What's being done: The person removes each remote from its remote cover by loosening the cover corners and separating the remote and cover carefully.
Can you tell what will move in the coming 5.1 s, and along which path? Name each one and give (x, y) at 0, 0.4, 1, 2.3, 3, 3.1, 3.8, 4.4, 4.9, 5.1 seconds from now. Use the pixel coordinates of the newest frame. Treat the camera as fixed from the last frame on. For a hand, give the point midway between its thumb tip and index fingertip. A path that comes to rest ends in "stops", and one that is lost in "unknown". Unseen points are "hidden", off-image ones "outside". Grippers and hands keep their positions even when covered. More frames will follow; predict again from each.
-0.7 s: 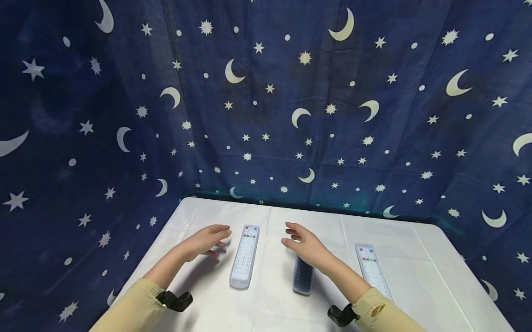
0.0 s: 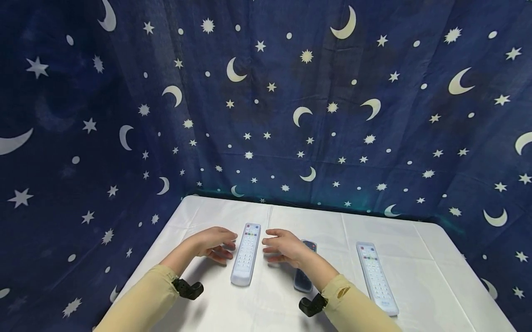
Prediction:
white remote control: (246, 254) (246, 254) (246, 253) (249, 242) (253, 230) (253, 228) (252, 227) (249, 230) (243, 236) (243, 242)
translucent silicone remote cover: (245, 256) (245, 256) (246, 256) (248, 244) (252, 233) (252, 231) (252, 230) (249, 233) (244, 237) (244, 244)
left hand: (237, 239) (239, 242) (240, 246) (244, 237) (246, 228) (246, 228) (245, 226) (239, 227) (240, 239) (240, 243)
right hand: (266, 239) (262, 245) (260, 245) (260, 235) (261, 226) (262, 225) (260, 226) (258, 231) (254, 239) (257, 243)

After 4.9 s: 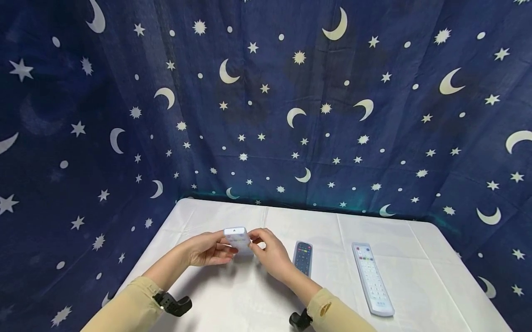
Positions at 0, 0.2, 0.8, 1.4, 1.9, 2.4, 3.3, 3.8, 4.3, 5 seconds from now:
left hand: (234, 241) (234, 245) (238, 239) (239, 236) (238, 236) (235, 214) stops
right hand: (248, 241) (251, 245) (253, 240) (252, 237) (251, 237) (250, 237) (250, 218) stops

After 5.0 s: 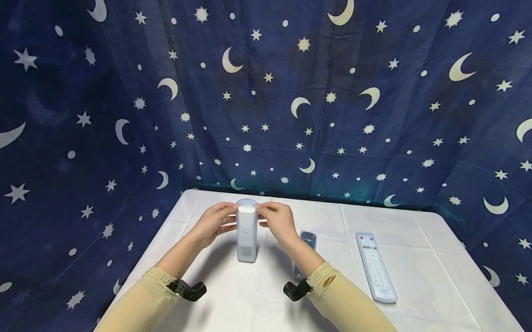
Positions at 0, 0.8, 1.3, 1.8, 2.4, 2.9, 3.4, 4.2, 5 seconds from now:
left hand: (239, 209) (239, 210) (240, 215) (239, 218) (240, 219) (239, 225) (239, 225) (239, 227) (237, 231)
right hand: (258, 208) (258, 208) (258, 216) (260, 216) (259, 220) (260, 226) (260, 228) (259, 226) (259, 231)

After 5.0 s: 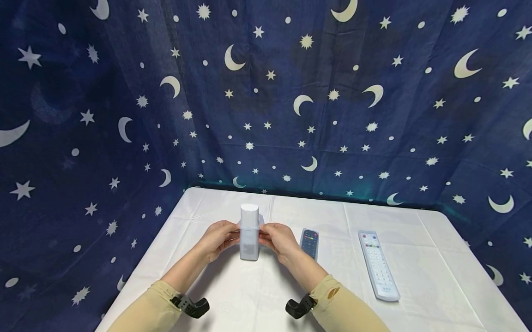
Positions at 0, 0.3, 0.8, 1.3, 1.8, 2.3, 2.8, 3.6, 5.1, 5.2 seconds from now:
left hand: (239, 229) (238, 233) (241, 233) (247, 233) (248, 234) (248, 234) (248, 236) (248, 235) (252, 235) (252, 235)
right hand: (261, 229) (262, 235) (262, 236) (263, 234) (264, 234) (278, 219) (268, 207) (254, 212) (261, 206) (261, 206)

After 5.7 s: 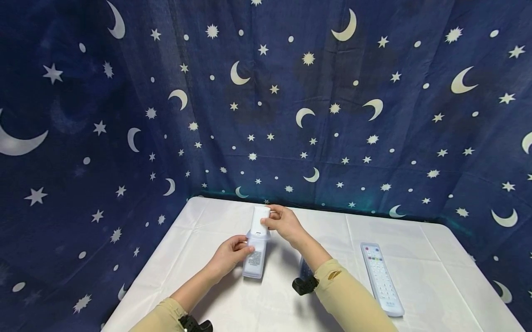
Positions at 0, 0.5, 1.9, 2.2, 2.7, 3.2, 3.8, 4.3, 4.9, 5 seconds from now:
translucent silicone remote cover: (255, 255) (257, 252) (257, 260) (258, 263) (259, 265) (260, 265) (260, 266) (257, 266) (255, 261) (255, 261)
left hand: (254, 245) (246, 238) (256, 246) (264, 246) (265, 244) (267, 244) (266, 251) (263, 249) (245, 243) (246, 242)

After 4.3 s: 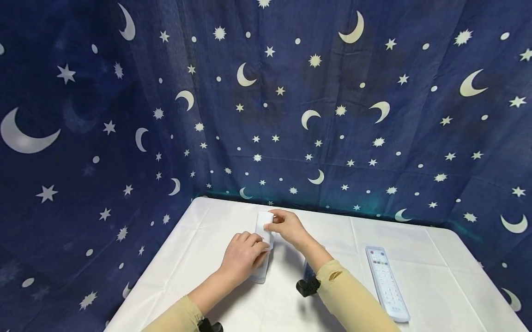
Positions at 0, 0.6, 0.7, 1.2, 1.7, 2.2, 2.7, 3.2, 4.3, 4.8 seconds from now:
left hand: (267, 250) (249, 244) (250, 243) (252, 243) (251, 249) (251, 252) (268, 255) (270, 249) (257, 251) (250, 248)

